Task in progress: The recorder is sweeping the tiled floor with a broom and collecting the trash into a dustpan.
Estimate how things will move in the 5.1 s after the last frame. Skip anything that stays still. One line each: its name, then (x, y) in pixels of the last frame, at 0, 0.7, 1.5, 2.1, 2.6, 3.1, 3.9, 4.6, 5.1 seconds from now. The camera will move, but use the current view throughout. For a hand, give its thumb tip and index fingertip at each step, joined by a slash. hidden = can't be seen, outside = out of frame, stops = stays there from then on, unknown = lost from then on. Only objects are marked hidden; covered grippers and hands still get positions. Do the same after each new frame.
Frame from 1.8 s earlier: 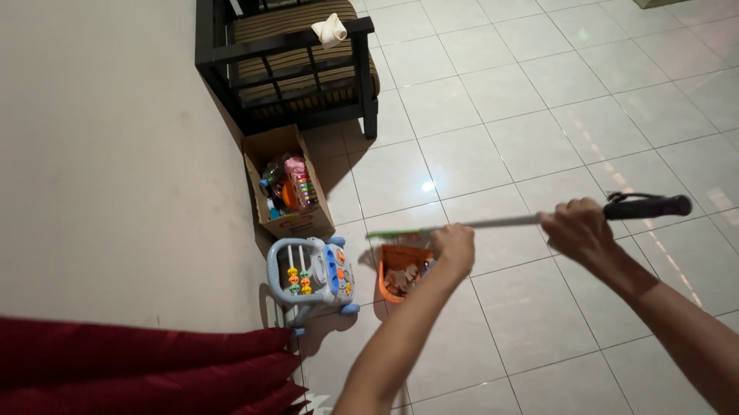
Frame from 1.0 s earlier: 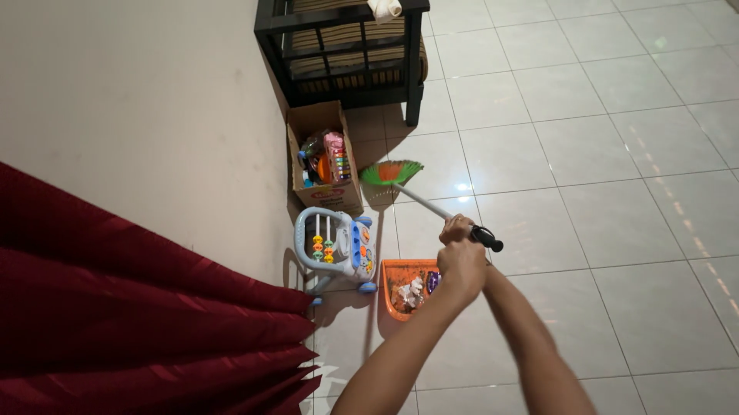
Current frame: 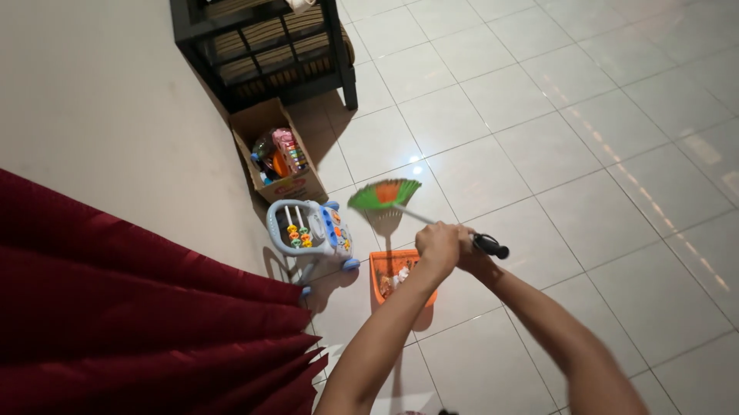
green and orange broom with white handle: (412, 214) (471, 209) (492, 239) (535, 305) (537, 329) (570, 329) (626, 399) outside outside
orange dustpan with long blue handle: (400, 278) (427, 311) (426, 324) (424, 328) (447, 359) (450, 362) (470, 387) outside outside
purple snack wrapper: (423, 265) (449, 316) hidden hidden hidden hidden (485, 403) outside hidden
left hand: (449, 242)/(448, 241) (449, 276)/(453, 277) (461, 290)/(466, 288) (470, 318)/(475, 319) (501, 350)/(505, 352) (497, 342)/(501, 345) (502, 369)/(506, 373) outside outside
right hand: (452, 238)/(460, 239) (506, 226)/(509, 222) (527, 267)/(533, 268) (601, 343)/(601, 351) (560, 371)/(560, 376) (617, 370)/(622, 378) outside outside outside

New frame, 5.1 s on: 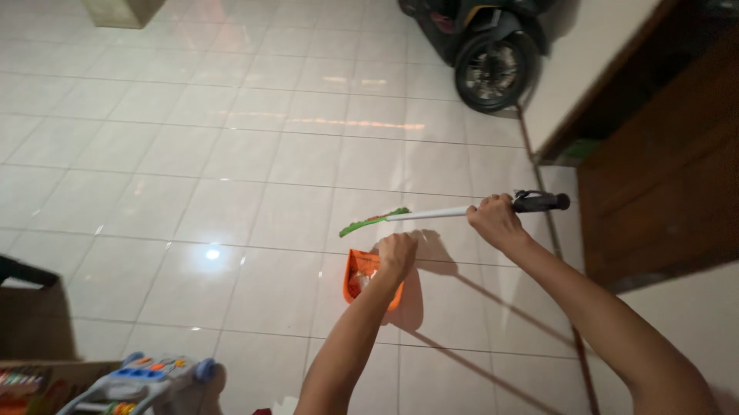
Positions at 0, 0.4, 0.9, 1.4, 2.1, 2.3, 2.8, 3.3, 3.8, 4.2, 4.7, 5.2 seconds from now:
green and orange broom with white handle: (436, 213) (564, 238) (675, 311) (710, 326) (724, 339) (690, 335) stops
orange dustpan with long blue handle: (371, 279) (441, 294) (493, 310) (536, 316) (565, 327) (559, 324) (532, 321) (487, 350) (444, 412) outside outside outside
crumpled white paper scraps: hidden hidden (494, 311) (539, 314) (558, 321) (564, 323) (534, 320) hidden hidden hidden hidden hidden
left hand: (404, 247)/(407, 248) (477, 269)/(479, 267) (544, 296)/(548, 296) (581, 306)/(583, 305) (604, 312)/(603, 312) (607, 312)/(606, 311) (582, 312)/(582, 307) (489, 284)/(485, 297) (451, 389)/(423, 364) outside outside outside
right hand: (480, 215)/(480, 214) (625, 239)/(626, 237) outside outside outside (681, 336)/(691, 316) (546, 325)/(550, 311) (486, 324)/(487, 318) (430, 409)/(438, 403) outside outside outside

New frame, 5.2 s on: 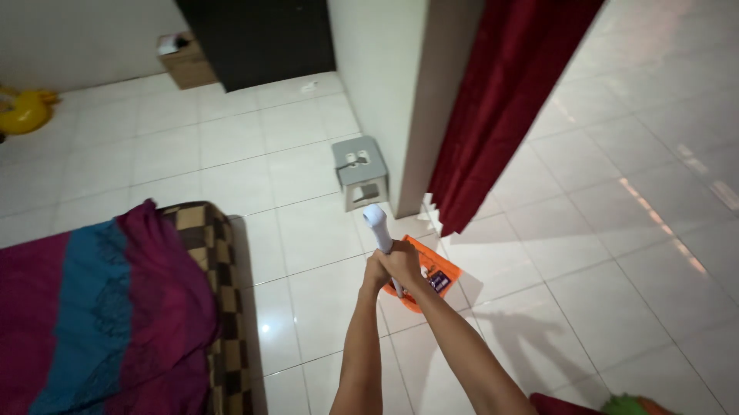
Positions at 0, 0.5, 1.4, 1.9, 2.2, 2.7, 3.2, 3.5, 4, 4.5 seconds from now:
orange dustpan with long blue handle: (421, 274) (319, 231) (171, 121) (87, 87) (35, 79) outside outside outside outside outside
purple snack wrapper: (439, 280) (336, 222) hidden hidden hidden hidden hidden hidden hidden hidden
crumpled white paper scraps: hidden hidden hidden (82, 93) (30, 85) outside outside hidden hidden hidden
left hand: (399, 258)/(390, 248) (301, 213)/(298, 211) (163, 108)/(169, 113) (101, 77)/(104, 81) (31, 67)/(48, 72) outside outside outside outside outside
right hand: (376, 250)/(383, 251) (274, 209)/(287, 212) (139, 102)/(156, 104) (70, 67)/(85, 67) (14, 57)/(26, 58) outside outside outside outside outside

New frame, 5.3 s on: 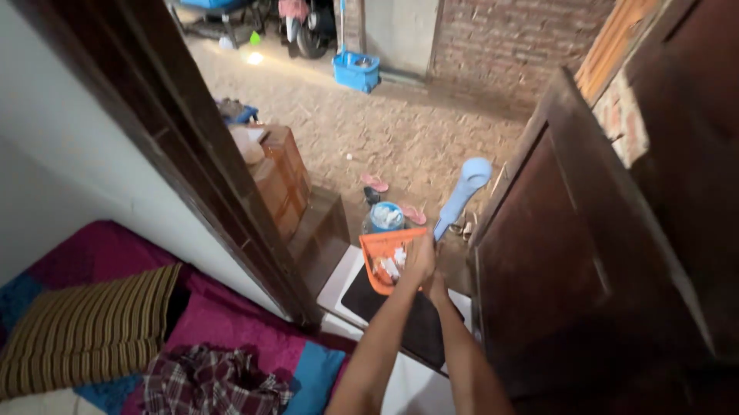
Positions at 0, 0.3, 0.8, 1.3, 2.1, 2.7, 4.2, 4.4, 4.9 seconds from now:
orange dustpan with long blue handle: (395, 258) (396, 224) (397, 189) (393, 181) (404, 204) stops
purple snack wrapper: hidden hidden (413, 179) (406, 173) (411, 195) (405, 199) hidden hidden (392, 198)
white and dark flat wrapper: hidden hidden (393, 197) (391, 189) (405, 212) (406, 216) (391, 222) stops
crumpled white paper scraps: (400, 256) (400, 225) (402, 185) (396, 178) (404, 201) (403, 206) (386, 212) stops
left hand: (439, 245)/(432, 236) (440, 212)/(430, 206) (417, 200)/(412, 184) (419, 179)/(419, 173) (390, 219)/(391, 215) (399, 230)/(398, 224) (383, 234)/(384, 231) stops
right hand: (420, 268)/(430, 260) (416, 232)/(424, 228) (414, 184)/(419, 185) (411, 190)/(413, 186) (412, 192)/(416, 194) (402, 193)/(407, 189) (393, 195)/(396, 187) (393, 197)/(394, 190) (393, 199)/(396, 193)

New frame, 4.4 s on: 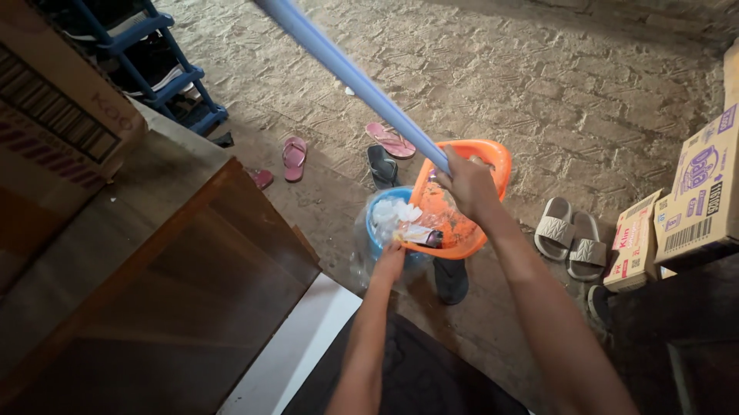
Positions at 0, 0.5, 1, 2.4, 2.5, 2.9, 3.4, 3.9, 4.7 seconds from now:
orange dustpan with long blue handle: (456, 202) (452, 197) (459, 193) (506, 162) (500, 161) (470, 183) (458, 184) (450, 175) (449, 175)
purple snack wrapper: hidden (430, 174) (438, 169) (476, 130) (476, 131) (447, 155) (440, 152) (425, 159) (415, 199)
white and dark flat wrapper: (423, 235) (428, 236) (434, 234) (474, 216) (470, 217) (443, 233) (448, 232) (447, 224) hidden
left hand: (401, 260)/(405, 248) (405, 258)/(407, 249) (414, 240)/(418, 220) (407, 248)/(407, 229) (412, 250)/(406, 229) (409, 255)/(399, 229) (422, 195)/(424, 162) (441, 190)/(434, 161) (425, 235)/(444, 213)
right hand: (437, 172)/(443, 153) (437, 180)/(447, 163) (450, 179)/(460, 157) (497, 120)/(515, 114) (499, 115)/(518, 113) (470, 152)/(478, 144) (454, 189)/(459, 166) (452, 201)/(457, 175) (438, 189)/(446, 172)

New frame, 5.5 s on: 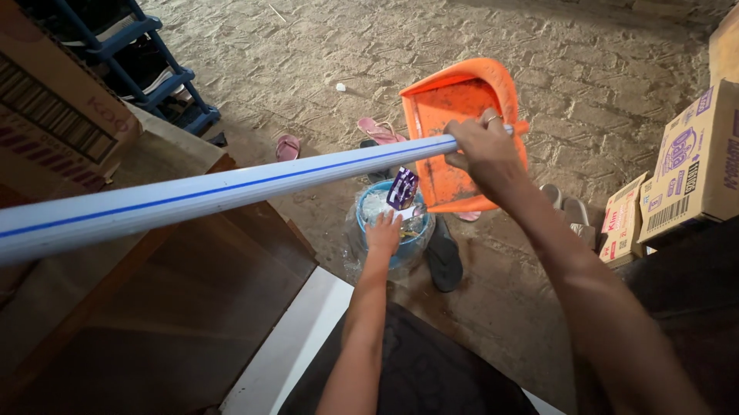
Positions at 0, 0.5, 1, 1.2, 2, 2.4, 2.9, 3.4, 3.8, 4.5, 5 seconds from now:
orange dustpan with long blue handle: (462, 136) (463, 136) (466, 149) (447, 168) (446, 176) (471, 160) (487, 142) (518, 175) (502, 216) (518, 232) (511, 255)
purple snack wrapper: (402, 188) (402, 203) (402, 203) hidden hidden hidden hidden hidden hidden hidden hidden
white and dark flat wrapper: (404, 213) (407, 215) (403, 218) (402, 221) (399, 232) (405, 287) stops
left hand: (395, 229)/(400, 214) (391, 239)/(397, 217) (392, 244)/(400, 222) (397, 243)/(401, 225) (413, 246)/(402, 234) (399, 223)/(393, 214) (411, 245)/(413, 239) (399, 230)/(397, 229) (433, 228)/(431, 227) (447, 246)/(444, 246) (454, 248)/(452, 246)
right hand: (445, 161)/(447, 137) (453, 144)/(464, 130) (445, 160)/(451, 139) (439, 170)/(449, 157) (441, 174)/(450, 153) (470, 136)/(484, 132) (491, 126)/(506, 114) (530, 148)/(545, 143) (520, 200)/(533, 201) (541, 230)/(553, 234) (528, 243)/(537, 250)

